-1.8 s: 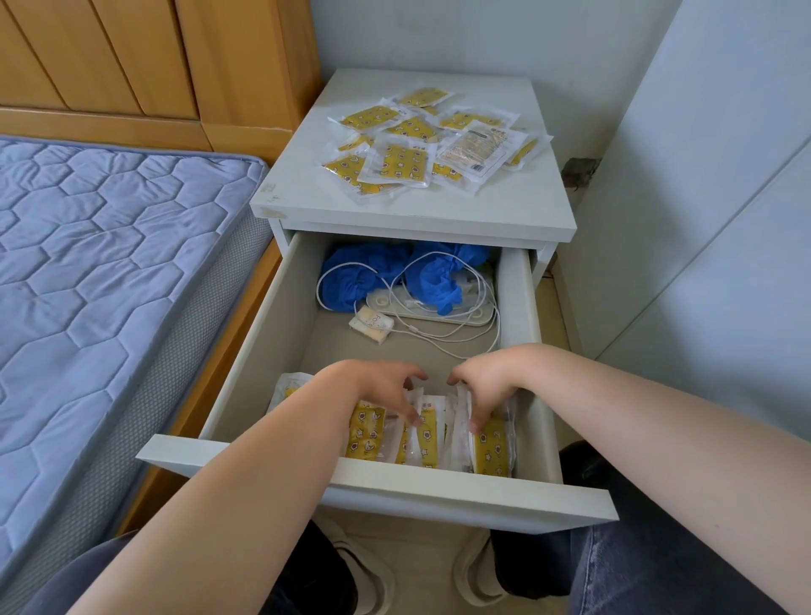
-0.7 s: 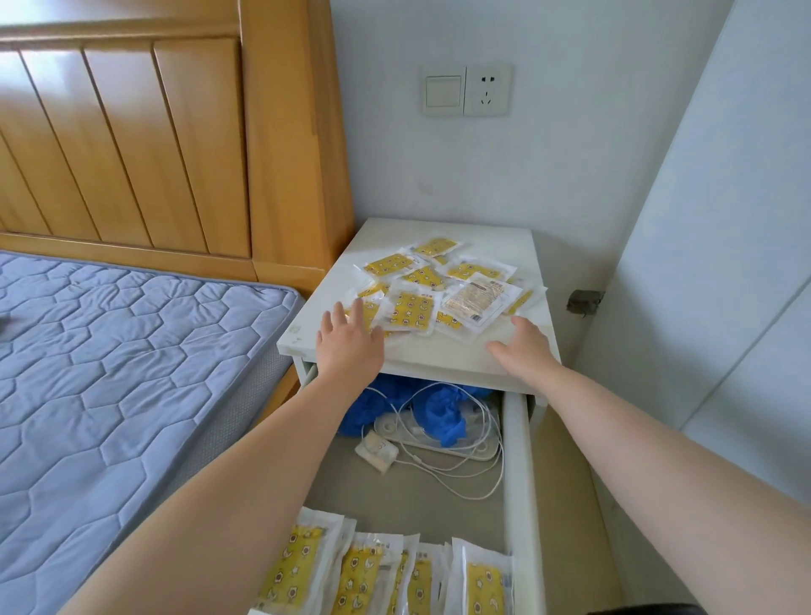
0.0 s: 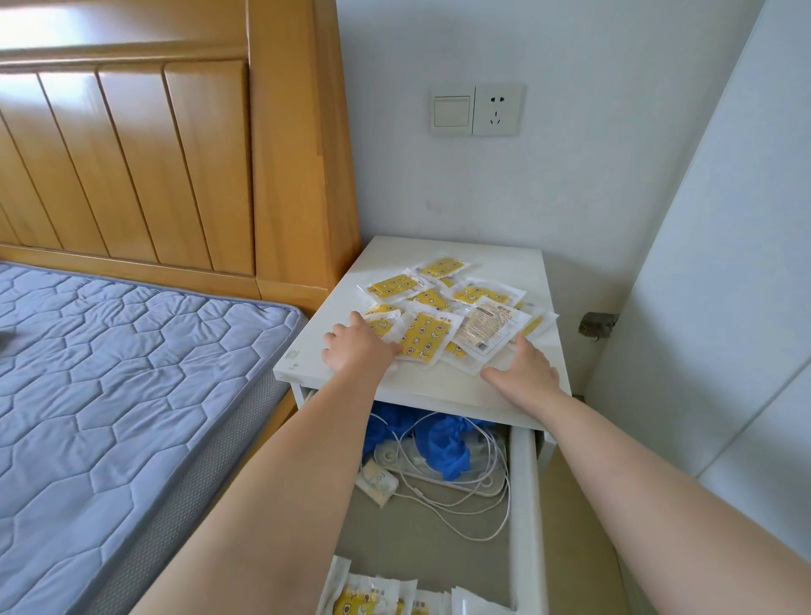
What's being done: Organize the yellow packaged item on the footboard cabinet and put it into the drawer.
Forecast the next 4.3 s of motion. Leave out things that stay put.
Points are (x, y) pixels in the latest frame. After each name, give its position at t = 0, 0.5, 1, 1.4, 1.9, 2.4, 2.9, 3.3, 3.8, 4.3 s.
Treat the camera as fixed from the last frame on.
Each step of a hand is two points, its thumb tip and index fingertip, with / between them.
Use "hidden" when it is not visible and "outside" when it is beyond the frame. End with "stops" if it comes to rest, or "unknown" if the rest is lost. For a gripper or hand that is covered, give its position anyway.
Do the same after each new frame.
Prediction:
small stack of yellow packets: (422, 335) (400, 349) (394, 347) (395, 347) (394, 346) (391, 345) (392, 346) (392, 348) (369, 429) (345, 484)
yellow packet with white printed back: (487, 326) (487, 326) (474, 327) (459, 328) (483, 278) (461, 340) (455, 345) (468, 330) (488, 400) (393, 595)
yellow packet: (457, 351) (457, 351) (457, 351) (457, 351) (457, 351) (457, 351) (457, 356) (472, 342) (482, 410) (385, 610)
left hand: (401, 345)/(353, 317) (366, 337)/(362, 348) (350, 332)/(346, 328) (351, 332)/(350, 331) (350, 331)/(349, 331) (347, 331)/(348, 331) (347, 332)/(346, 330) (348, 333)/(348, 332) (334, 420)/(342, 410) (305, 468)/(310, 457)
right hand: (479, 368)/(508, 335) (483, 363)/(509, 332) (461, 341)/(477, 308) (468, 343)/(468, 329) (502, 284)/(510, 277) (468, 342)/(489, 331) (450, 351)/(467, 319) (467, 333)/(491, 309) (494, 400)/(489, 386) (409, 566)/(401, 560)

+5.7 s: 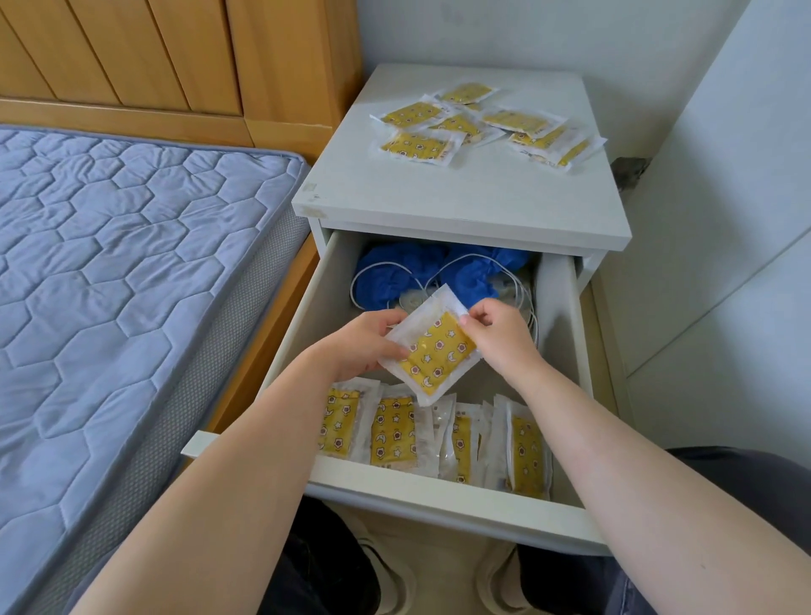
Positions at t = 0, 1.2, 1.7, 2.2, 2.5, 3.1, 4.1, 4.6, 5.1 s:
small stack of yellow packets: (435, 349) (447, 443) (450, 446) (449, 441) (449, 441) (449, 441) hidden hidden hidden
overlapping yellow packets: (556, 146) (556, 146) (556, 146) (556, 146) (556, 146) (556, 146) (556, 146) (516, 154) (513, 167)
left hand: (414, 355)/(424, 330) (423, 422)/(428, 393) (420, 438)/(428, 400) (422, 423)/(427, 395) (427, 387)/(430, 359) (431, 257)/(450, 242) (467, 179)/(441, 134) (456, 170)/(437, 135) (458, 169)/(443, 139)
right hand: (461, 315)/(463, 318) (434, 420)/(444, 388) (431, 440)/(446, 420) (445, 371)/(459, 393) (450, 364)/(456, 373) (520, 248)/(519, 263) (537, 166)/(549, 142) (528, 156)/(530, 172) (515, 115)/(539, 102)

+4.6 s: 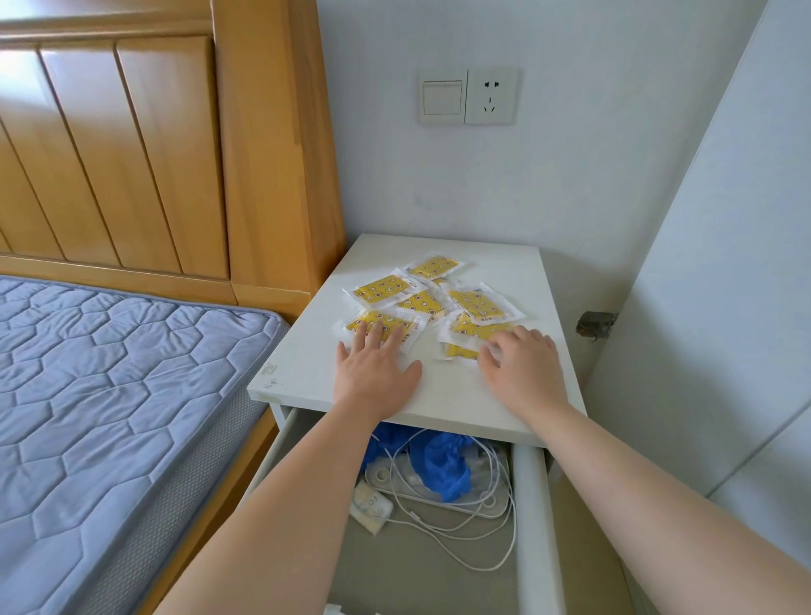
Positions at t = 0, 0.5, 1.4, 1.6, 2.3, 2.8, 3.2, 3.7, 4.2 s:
yellow packet: (380, 326) (384, 326) (392, 346) (394, 345) (393, 349) (406, 362) (404, 366) (387, 364) (368, 370)
yellow packet: (479, 304) (474, 300) (413, 330) (419, 334) (406, 347) (414, 359) (411, 365) (397, 360) (400, 361)
overlapping yellow packets: (476, 335) (475, 344) (476, 345) (476, 345) (484, 349) (521, 340) (511, 336) stops
left hand: (416, 354)/(400, 317) (417, 355)/(405, 321) (386, 341)/(373, 297) (400, 348)/(396, 310) (388, 339)/(377, 320) (387, 346)/(400, 318) (384, 345)/(442, 323) (383, 379)/(383, 335) (391, 380)/(379, 345)
right hand: (485, 345)/(491, 354) (472, 301)/(496, 286) (428, 321)/(444, 316) (460, 340)/(492, 334) (459, 363)/(474, 348) (517, 331)/(513, 322) (513, 323)/(502, 315) stops

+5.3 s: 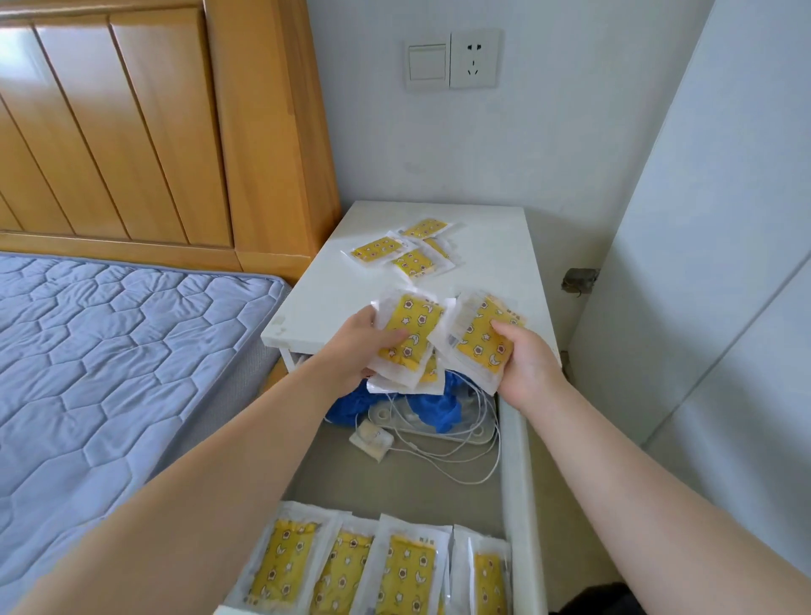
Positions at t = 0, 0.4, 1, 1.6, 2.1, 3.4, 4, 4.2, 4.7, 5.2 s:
yellow packet: (412, 359) (367, 432) (347, 428) (348, 436) (373, 513) (375, 483) (377, 482) (376, 484) (336, 478) (304, 553)
yellow packet: (411, 331) (346, 418) (311, 415) (320, 418) (377, 491) (416, 591) stops
overlapping yellow packets: (485, 336) (431, 441) (301, 555) (278, 579) (275, 586) stops
left hand: (407, 331)/(402, 320) (347, 416)/(364, 406) (309, 415)/(319, 399) (317, 418)/(326, 405) (374, 483)/(378, 460) (381, 550)/(391, 522) (355, 488)/(341, 474) (346, 487)/(339, 474) (312, 491)/(323, 450) (280, 525)/(287, 507)
right hand: (484, 322)/(475, 312) (447, 422)/(439, 406) (315, 537)/(328, 534) (327, 548)/(348, 588) (401, 454)/(396, 453) (396, 564)/(423, 535) (385, 539)/(411, 535) (387, 558)/(408, 538) (386, 562)/(405, 544) (392, 570)/(407, 537)

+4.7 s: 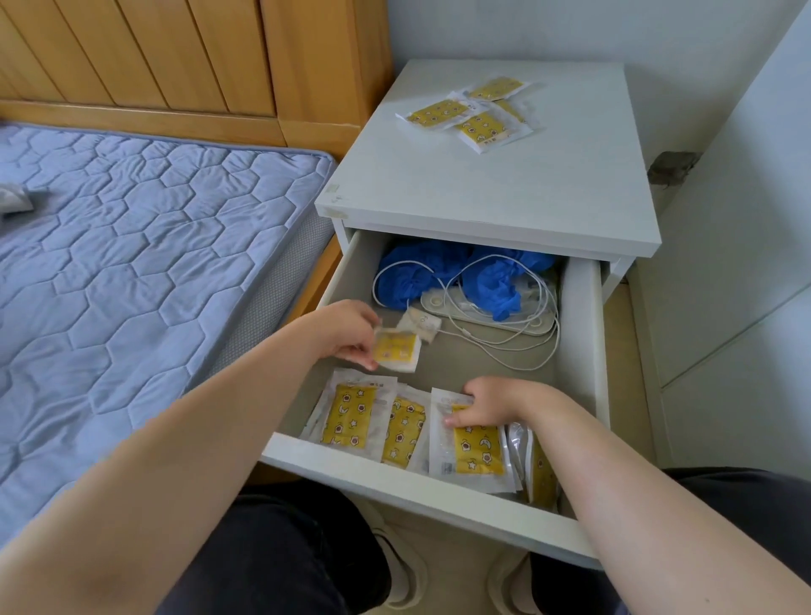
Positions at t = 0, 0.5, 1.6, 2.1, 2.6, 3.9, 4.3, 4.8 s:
yellow packet: (394, 347) (365, 407) (361, 419) (385, 423) (385, 426) (401, 428) stops
left hand: (371, 356)/(379, 324) (342, 384)/(346, 371) (356, 443)/(394, 378) (373, 439)/(400, 380) (385, 433)/(405, 388) (429, 377)/(438, 351) (444, 253)/(461, 246) (445, 181)/(439, 160)
right hand: (441, 423)/(458, 412) (447, 429)/(460, 406) (453, 444)/(460, 405) (444, 403)/(460, 396) (441, 393)/(455, 394) (458, 360)/(463, 352) (517, 247)/(514, 254) (522, 184)/(519, 161)

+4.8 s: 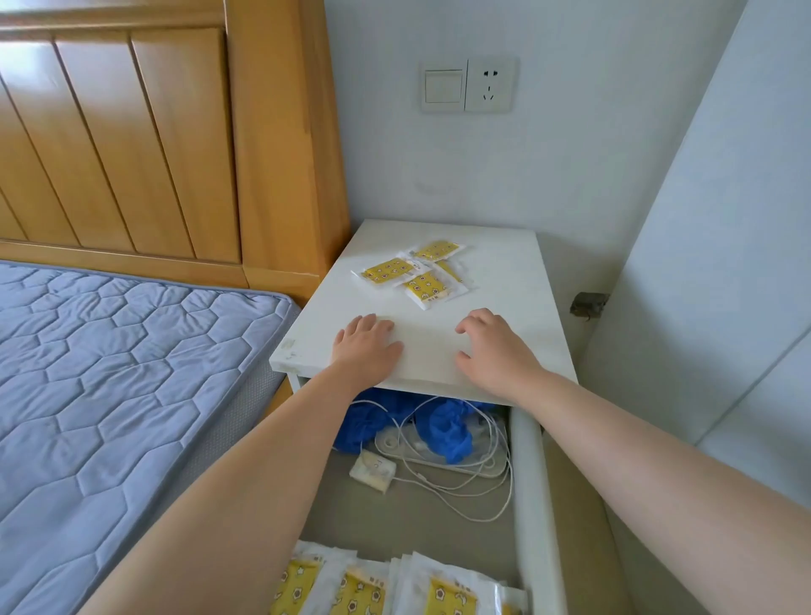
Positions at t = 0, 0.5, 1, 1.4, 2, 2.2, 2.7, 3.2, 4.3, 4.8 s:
yellow packet: (388, 270) (388, 270) (346, 302) (349, 295) (349, 295) (349, 295) (351, 300) (359, 298) (420, 307) (397, 304)
yellow packet: (426, 287) (426, 287) (416, 295) (419, 303) (418, 303) (419, 310) (416, 319) (406, 318) (430, 323) (403, 318)
yellow packet: (436, 250) (436, 250) (436, 250) (436, 250) (436, 247) (441, 233) (469, 269) (485, 293) (490, 289) (491, 288)
yellow packet: (449, 271) (449, 271) (449, 271) (449, 271) (449, 271) (449, 271) (436, 274) (457, 301) stops
left hand: (394, 337)/(388, 316) (390, 307)/(378, 272) (410, 316)/(405, 282) (413, 315)/(410, 281) (420, 323)/(420, 299) (418, 320)/(416, 301) (420, 327)/(416, 299) (386, 302)/(367, 291) (411, 323)/(412, 301) (376, 323)/(387, 302)
right hand: (461, 345)/(457, 323) (429, 308)/(439, 281) (452, 295)/(452, 281) (464, 275)/(464, 280) (423, 263)/(428, 272) (441, 248)/(443, 241) (437, 281)/(432, 272) (463, 306)/(461, 302) (490, 291)/(488, 295) (445, 305)/(468, 300)

